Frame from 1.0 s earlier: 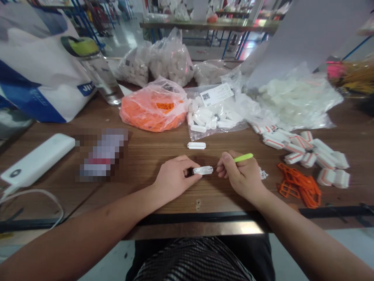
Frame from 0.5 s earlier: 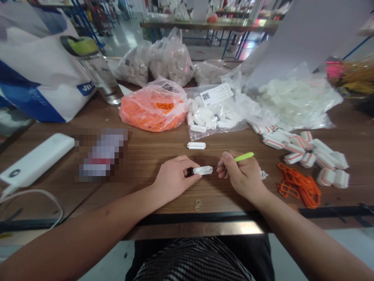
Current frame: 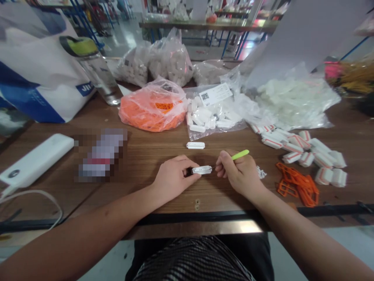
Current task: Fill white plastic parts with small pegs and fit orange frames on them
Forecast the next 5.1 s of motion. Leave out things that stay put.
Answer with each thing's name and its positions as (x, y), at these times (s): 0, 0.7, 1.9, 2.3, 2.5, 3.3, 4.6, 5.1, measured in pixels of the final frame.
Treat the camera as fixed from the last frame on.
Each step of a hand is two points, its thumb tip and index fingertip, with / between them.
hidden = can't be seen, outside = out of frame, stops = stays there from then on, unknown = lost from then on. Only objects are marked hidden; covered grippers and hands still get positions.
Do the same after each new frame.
green-handled awl: (236, 157) (239, 155) (236, 157) (244, 156) (240, 156) (244, 155) (234, 158) (238, 155)

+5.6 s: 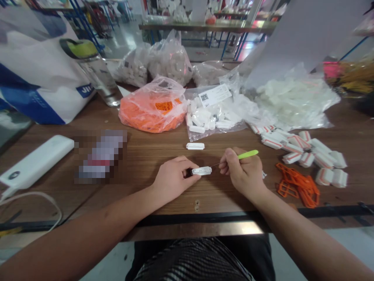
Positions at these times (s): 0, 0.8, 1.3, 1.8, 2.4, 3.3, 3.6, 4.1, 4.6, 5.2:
green-handled awl: (243, 156) (245, 146) (228, 161) (230, 155) stops
white plastic connector: (202, 171) (201, 171) (201, 171) (200, 163) (200, 164) (201, 169) (201, 168) (202, 170) (201, 172) (198, 166)
orange plastic frame: hidden hidden hidden hidden (264, 161) (206, 166) (206, 172) (206, 169) (202, 170) (199, 164)
left hand: (198, 175)/(200, 171) (197, 175)/(198, 172) (202, 174)/(203, 168) (201, 167)/(203, 163) (203, 168)/(206, 159) (207, 178)/(204, 163) (207, 178)/(204, 163) (209, 180)/(206, 168) (205, 181)/(208, 162) (201, 172)/(202, 157)
right hand: (225, 150)/(221, 167) (230, 144)/(225, 153) (234, 155)/(223, 153) unknown

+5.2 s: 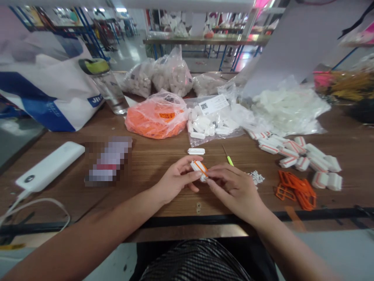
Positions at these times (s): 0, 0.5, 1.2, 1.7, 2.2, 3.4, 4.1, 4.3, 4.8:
white plastic connector: (199, 169) (200, 172) (201, 170) (204, 174) (203, 179) (202, 185) (201, 178) (201, 175) (202, 172)
orange plastic frame: (200, 168) (200, 171) (199, 171) (204, 173) (203, 178) (202, 186) (201, 178) (201, 175) (202, 172)
left hand: (203, 175)/(203, 161) (202, 177)/(204, 162) (204, 175)/(205, 159) (205, 180)/(208, 160) (202, 184)/(212, 164) (204, 176)/(214, 173) (200, 168)/(206, 165) (199, 166)/(205, 162) (203, 176)/(205, 160)
right hand: (210, 180)/(205, 178) (208, 184)/(207, 186) (209, 181)/(208, 181) (210, 175)/(212, 180) (210, 179)/(206, 181) (209, 178)/(206, 178) (206, 181)/(205, 174) (206, 183)/(207, 177) (208, 180)/(208, 178)

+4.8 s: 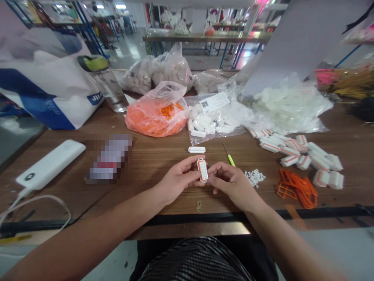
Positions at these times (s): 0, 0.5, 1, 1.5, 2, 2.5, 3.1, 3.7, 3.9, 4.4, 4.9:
white plastic connector: (203, 170) (202, 170) (201, 168) (203, 170) (292, 137) hidden hidden hidden hidden hidden hidden
orange plastic frame: (202, 170) (202, 170) (201, 166) (201, 169) (290, 138) hidden hidden hidden hidden hidden hidden
left hand: (204, 174)/(206, 158) (205, 181)/(205, 158) (200, 167)/(204, 158) (201, 169)/(203, 163) (200, 165)/(201, 160) (200, 170)/(201, 172) stops
right hand: (208, 179)/(208, 176) (206, 178)/(208, 176) (206, 178)/(206, 177) (203, 180)/(204, 173) (289, 143)/(292, 140) (232, 130)/(227, 131) (219, 132)/(218, 122) (218, 120)/(220, 118) unknown

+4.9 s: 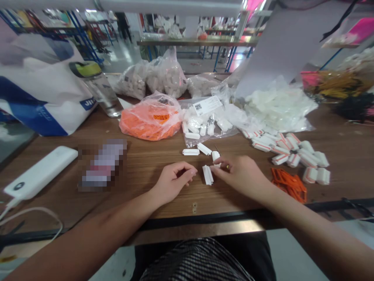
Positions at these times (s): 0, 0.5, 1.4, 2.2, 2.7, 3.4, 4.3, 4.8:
white plastic connector: (207, 175) (200, 183) (202, 178) (198, 168) (198, 174) (197, 188) (193, 175) (194, 176)
left hand: (195, 172)/(196, 176) (199, 187)/(205, 177) (191, 181)/(199, 165) (195, 175)/(197, 167) (196, 170)/(197, 162) (198, 181)/(203, 175) (193, 178)/(195, 172) (194, 180)/(196, 174)
right hand: (212, 167)/(214, 168) (203, 183)/(196, 184) (213, 179)/(205, 164) (219, 163)/(214, 161) (205, 184)/(199, 172) (203, 188)/(201, 186) (249, 171)/(248, 174) (252, 171)/(244, 172)

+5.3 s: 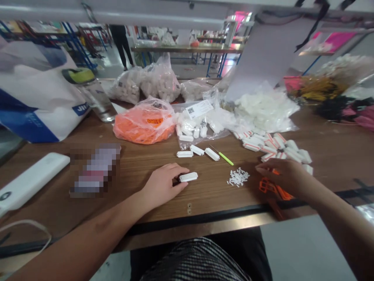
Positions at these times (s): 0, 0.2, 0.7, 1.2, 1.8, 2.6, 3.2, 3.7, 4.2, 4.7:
right hand: (261, 168)/(258, 171) (259, 169)/(257, 172) (250, 174)/(251, 179) unknown

